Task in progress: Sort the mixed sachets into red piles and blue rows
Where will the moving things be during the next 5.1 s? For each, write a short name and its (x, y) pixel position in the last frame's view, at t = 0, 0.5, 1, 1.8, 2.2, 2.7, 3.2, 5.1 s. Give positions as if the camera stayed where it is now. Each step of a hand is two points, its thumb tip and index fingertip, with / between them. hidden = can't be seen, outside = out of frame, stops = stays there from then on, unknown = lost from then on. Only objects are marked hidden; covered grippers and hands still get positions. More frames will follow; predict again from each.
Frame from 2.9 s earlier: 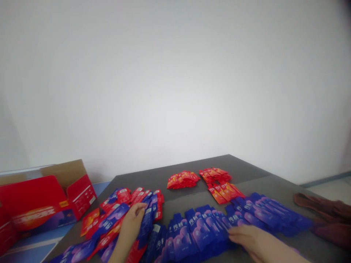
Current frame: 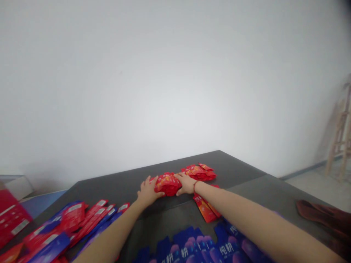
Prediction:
red sachet: (206, 167) (206, 167) (206, 163) (206, 161) (199, 170) hidden hidden hidden
row of red sachets: (207, 209) (207, 209) (207, 209) (207, 209) (207, 209) (217, 204) (215, 196) (212, 194)
row of blue sachets: (236, 243) (236, 243) (236, 243) (236, 243) (236, 243) (236, 243) (236, 243) (251, 223)
left hand: (162, 193)/(157, 177) (162, 193)/(160, 179) (171, 193)/(173, 185) (187, 217)/(192, 212) (198, 215)/(202, 208) (213, 226)/(208, 199) (211, 210)/(209, 193) outside/(243, 225)
right hand: (177, 199)/(174, 175) (172, 197)/(171, 176) (201, 164)/(202, 161) (208, 169)/(208, 166) (200, 175)/(201, 170) unknown

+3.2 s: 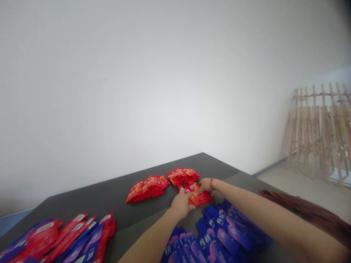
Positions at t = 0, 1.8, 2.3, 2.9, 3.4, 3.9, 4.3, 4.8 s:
row of blue sachets: (230, 230) (228, 217) (223, 220) (231, 220) stops
short row of blue sachets: hidden outside outside (257, 260) outside stops
long row of blue sachets: (184, 248) (184, 248) (184, 248) (184, 248) outside outside outside outside
left hand: (194, 209)/(193, 194) (231, 262)/(220, 218) unknown

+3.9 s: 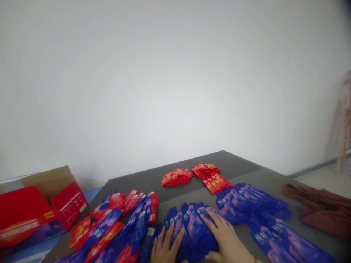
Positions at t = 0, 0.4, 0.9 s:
left hand: (179, 260)/(182, 231) (176, 251)/(181, 223) (201, 238)/(198, 210)
right hand: (212, 262)/(200, 217) (208, 251)/(199, 212) (225, 253)/(209, 215)

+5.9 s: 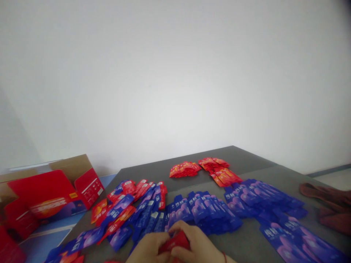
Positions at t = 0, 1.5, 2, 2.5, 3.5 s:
red sachet: (174, 244) (175, 236) (218, 174) (219, 175) hidden
right hand: (176, 253)/(169, 234) (191, 253)/(179, 242) (218, 172)/(214, 170) (214, 184)/(214, 175) (191, 198)/(186, 189)

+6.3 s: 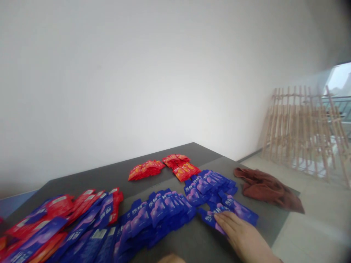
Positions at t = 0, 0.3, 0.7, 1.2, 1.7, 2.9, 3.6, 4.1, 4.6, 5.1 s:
short row of blue sachets: (236, 210) (236, 210) (230, 215) (233, 221) (235, 218) (235, 218) (235, 218) (233, 222) (233, 214) (242, 217)
blue sachet: (215, 221) (219, 221) (223, 224) hidden hidden hidden hidden hidden hidden hidden
right hand: (227, 232)/(213, 219) (222, 235)/(217, 216) (232, 223)/(226, 206) (231, 213)/(223, 203) (238, 193)/(227, 178) (217, 180)/(213, 175) (222, 181)/(218, 176) (240, 222)/(231, 205) (242, 219)/(233, 200) (255, 208)/(239, 197)

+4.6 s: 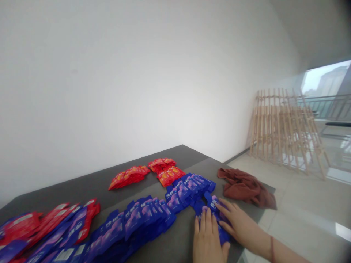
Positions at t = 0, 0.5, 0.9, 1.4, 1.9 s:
blue sachet: hidden (223, 200) (197, 253) (200, 244) (211, 224)
left hand: (225, 241)/(214, 215) (213, 234)/(208, 210) (191, 233)/(187, 244) (185, 228)/(184, 227) (225, 261)/(222, 236)
right hand: (221, 222)/(215, 203) (232, 210)/(219, 200) (193, 240)/(199, 246) (205, 235)/(198, 235) (225, 235)/(214, 216)

